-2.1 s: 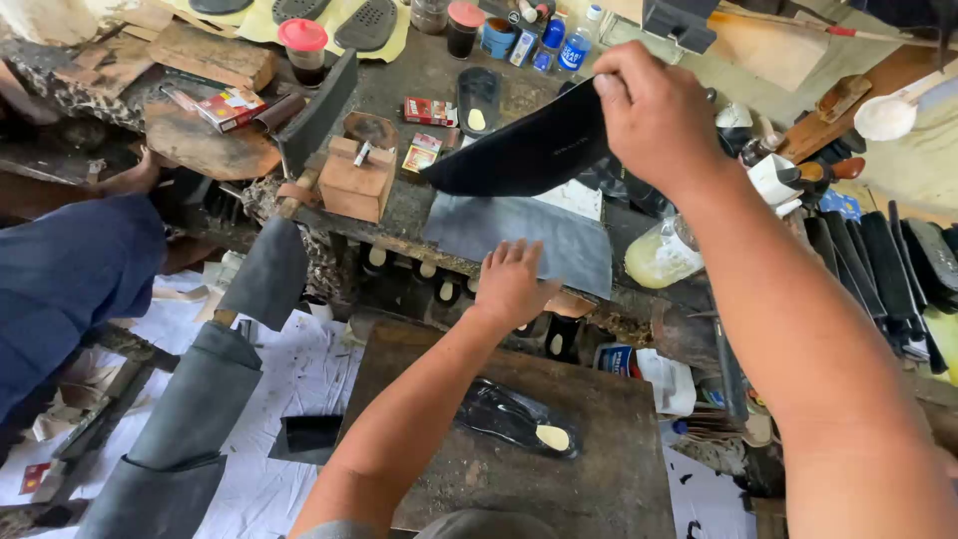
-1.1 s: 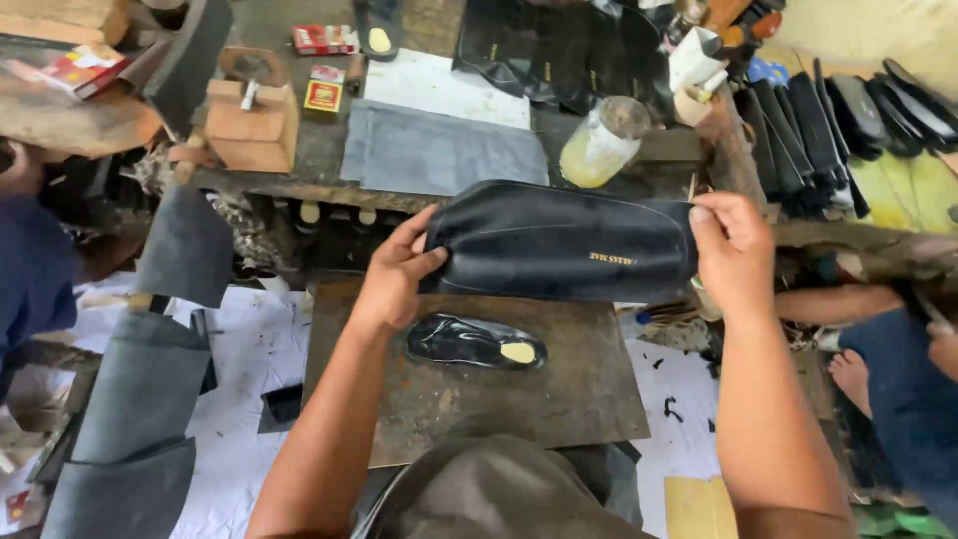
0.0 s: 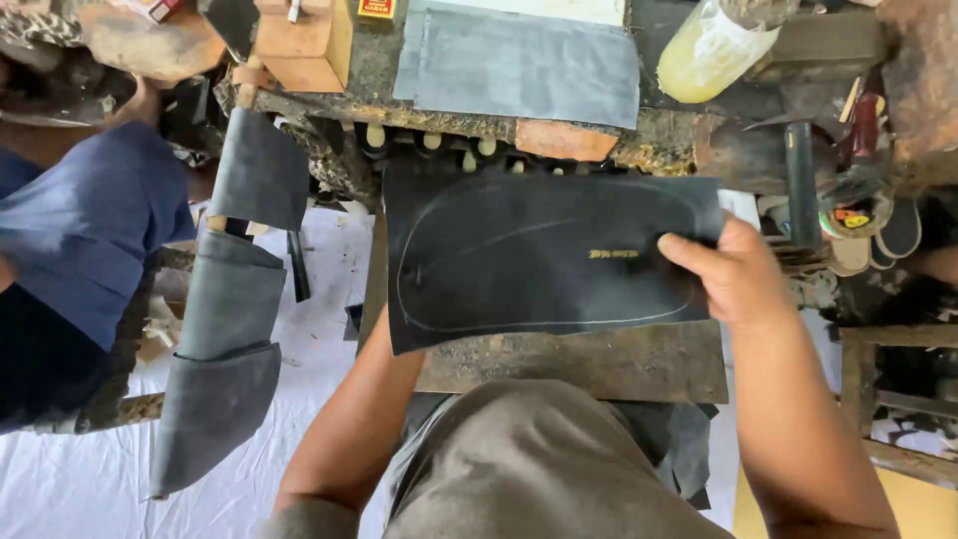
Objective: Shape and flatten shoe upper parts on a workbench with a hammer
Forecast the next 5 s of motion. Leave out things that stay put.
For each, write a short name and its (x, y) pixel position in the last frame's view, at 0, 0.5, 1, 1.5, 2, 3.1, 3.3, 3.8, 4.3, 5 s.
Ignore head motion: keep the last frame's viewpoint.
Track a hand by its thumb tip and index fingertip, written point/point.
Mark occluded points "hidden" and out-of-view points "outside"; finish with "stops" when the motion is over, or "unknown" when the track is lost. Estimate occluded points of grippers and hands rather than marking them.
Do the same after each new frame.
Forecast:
black leather piece with gold lettering: (551, 255) (415, 237) (462, 237) (507, 243) (540, 233) (571, 274) (565, 271) (566, 248) (567, 279) (575, 282)
black perforated shoe sole: hidden (547, 283) (577, 274) hidden hidden hidden hidden hidden hidden hidden
left hand: (387, 160)/(468, 155) (458, 181)/(522, 192) (422, 261)/(472, 270) (434, 263)/(471, 278) (521, 198)/(538, 233) (543, 291)/(529, 267) (533, 284)/(521, 265) (532, 248)/(524, 230) (540, 285)/(526, 269) (552, 291)/(531, 269)
right hand: (667, 241)/(666, 219) (578, 331)/(600, 262) (570, 306)/(586, 231) (607, 240)/(610, 207) (638, 226)/(647, 218) (639, 274)/(637, 266) (621, 264)/(619, 259) (622, 255)/(631, 227) (606, 290)/(615, 269) (614, 287)/(626, 271)

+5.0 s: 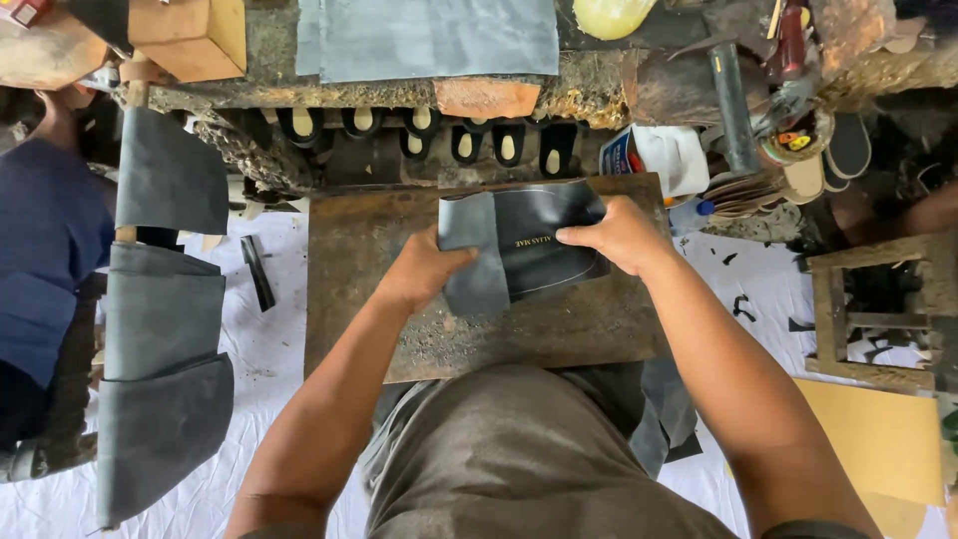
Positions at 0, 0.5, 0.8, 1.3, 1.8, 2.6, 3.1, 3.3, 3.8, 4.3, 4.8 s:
left hand: (492, 256)/(472, 238) (489, 236)/(473, 222) (488, 249)/(463, 231) (488, 257)/(465, 240) (487, 250)/(467, 234) (491, 245)/(463, 230) (485, 256)/(460, 237) (484, 258)/(462, 237) (481, 266)/(475, 245) (476, 270)/(459, 241) (423, 267)/(428, 253)
right hand: (556, 243)/(568, 226) (549, 228)/(564, 212) (545, 240)/(558, 226) (553, 250)/(557, 229) (546, 246)/(558, 226) (549, 243)/(561, 225) (543, 250)/(553, 237) (544, 249)/(552, 237) (549, 246)/(553, 237) (540, 249)/(551, 227) (555, 242)/(569, 227)

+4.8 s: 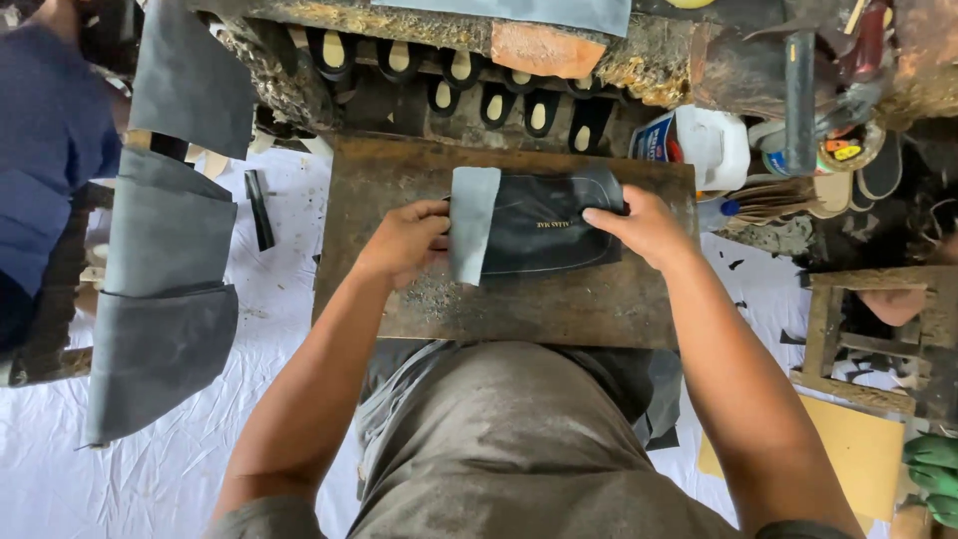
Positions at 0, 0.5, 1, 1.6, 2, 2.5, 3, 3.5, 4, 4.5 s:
black leather piece with gold lettering: (531, 223) (527, 222) (511, 226) (509, 225) (499, 224) (510, 233) (499, 223) (494, 228) (492, 223) (507, 224)
left hand: (448, 220)/(453, 208) (486, 229)/(448, 204) (490, 262)/(451, 217) (486, 236)/(437, 204) (438, 217)/(438, 239) (471, 229)/(473, 225) (419, 221)/(417, 220) (421, 221)/(415, 223) (423, 216)/(399, 196) (432, 223)/(410, 178)
right hand: (587, 215)/(600, 203) (588, 187)/(612, 161) (494, 205)/(498, 161) (443, 115)/(448, 124) (513, 219)/(520, 151) (511, 232)/(522, 155) (503, 227)/(511, 160) (479, 196)/(483, 175) (485, 192)/(487, 166) (523, 172)/(530, 160)

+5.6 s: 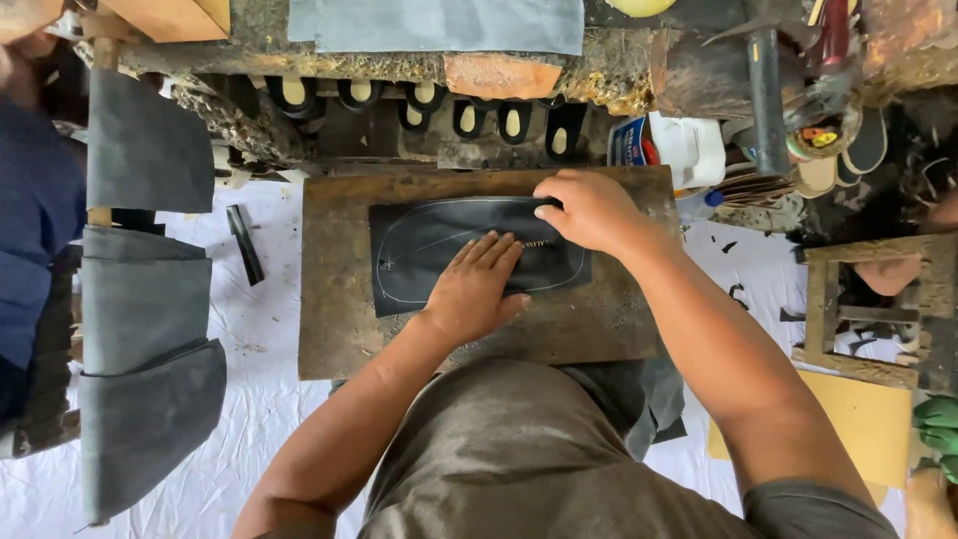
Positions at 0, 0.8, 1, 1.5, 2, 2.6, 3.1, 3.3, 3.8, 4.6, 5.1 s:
black leather piece with gold lettering: (479, 252) (476, 253) (475, 251) (475, 251) (475, 247) (457, 246) (482, 204) (511, 217) (504, 245) (504, 263) (494, 262)
left hand: (528, 302)/(519, 244) (491, 336)/(496, 304) (505, 307)/(503, 261) (516, 315)/(500, 253) (504, 303)/(489, 241) (516, 324)/(510, 283) (477, 251)/(442, 214) (496, 269)/(461, 220) (463, 213)/(458, 204) (515, 252)/(506, 173) (497, 245)/(476, 155)
right hand: (545, 206)/(537, 196) (495, 233)/(496, 204) (496, 235)/(494, 198) (476, 226)/(484, 202) (495, 228)/(504, 198) (479, 214)/(488, 207) (523, 228)/(548, 225) (522, 253)/(549, 217) (503, 276)/(518, 262) (528, 281)/(537, 300) (468, 283)/(493, 186)

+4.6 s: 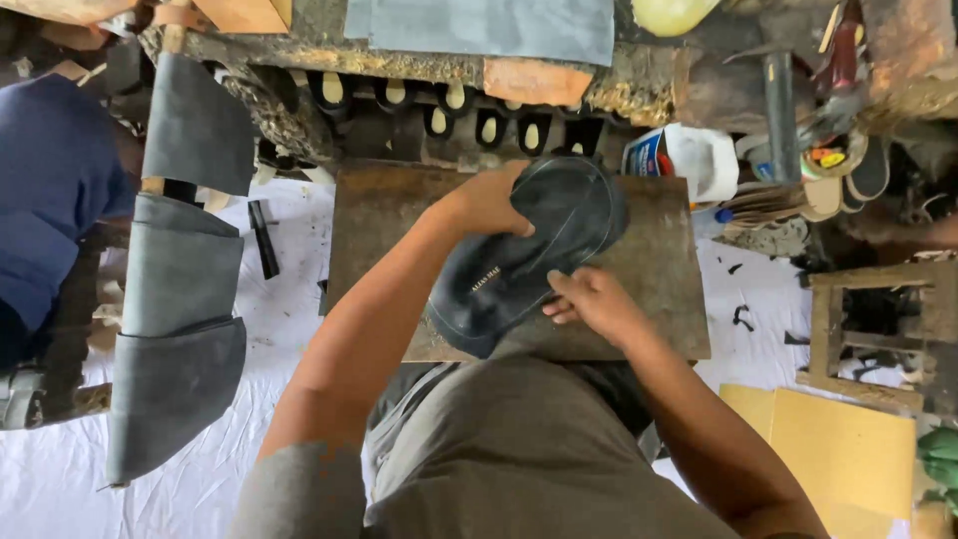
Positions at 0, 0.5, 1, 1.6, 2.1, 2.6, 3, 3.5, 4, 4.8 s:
black leather piece with gold lettering: (527, 255) (517, 254) (521, 250) (519, 255) (523, 251) (524, 240) (526, 247) (526, 234) (558, 261) (547, 261)
left hand: (539, 242)/(533, 170) (520, 238)/(504, 152) (522, 233)/(509, 158) (519, 237)/(505, 163) (562, 334)/(551, 259) (567, 319)/(555, 245) (566, 324)/(557, 251) (561, 316)/(557, 253) (601, 357)/(600, 293) (591, 356)/(602, 293)
right hand: (549, 272)/(555, 293) (492, 271)/(520, 181) (540, 242)/(581, 152) (576, 183)/(622, 146) (548, 262)/(536, 214) (536, 239)/(520, 203) (590, 173)/(601, 141) (585, 161)/(589, 133) (601, 263)/(665, 210) (594, 215)/(658, 154)

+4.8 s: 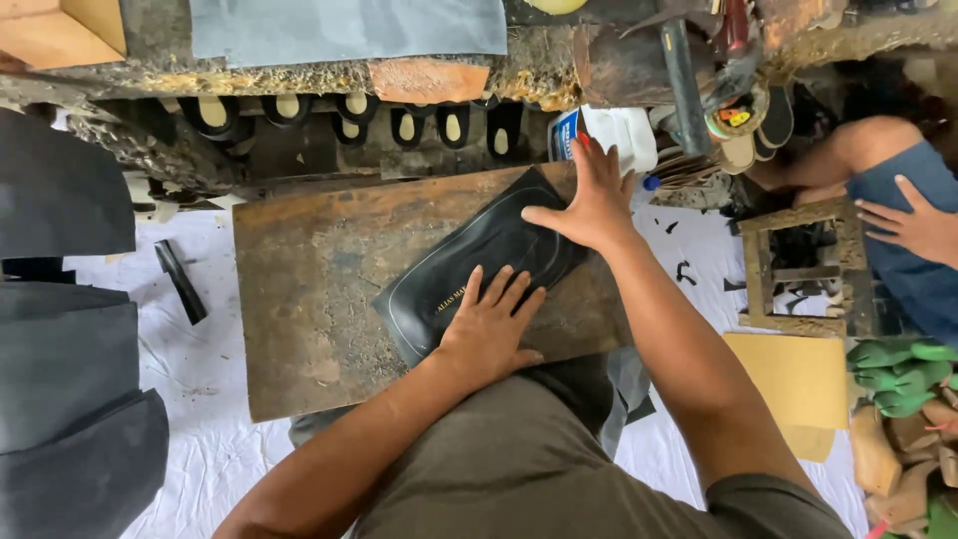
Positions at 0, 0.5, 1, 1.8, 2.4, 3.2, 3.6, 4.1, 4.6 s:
black leather piece with gold lettering: (482, 269) (482, 273) (491, 267) (486, 263) (488, 267) (581, 290) (584, 283) (599, 244) (523, 298)
left hand: (541, 359)/(542, 291) (541, 358)/(542, 289) (544, 358)/(541, 289) (550, 335)/(546, 272) (548, 325)/(534, 254) (539, 267)/(547, 255) (530, 259)/(544, 236) (510, 276)/(518, 246) (492, 329)/(513, 317)
right hand: (519, 215)/(573, 140) (487, 248)/(515, 159) (527, 212)/(568, 145) (556, 243)/(598, 199) (579, 217)/(598, 170) (684, 274)/(706, 169) (608, 242)/(626, 218) (620, 259)/(612, 191) (553, 256)/(526, 213)

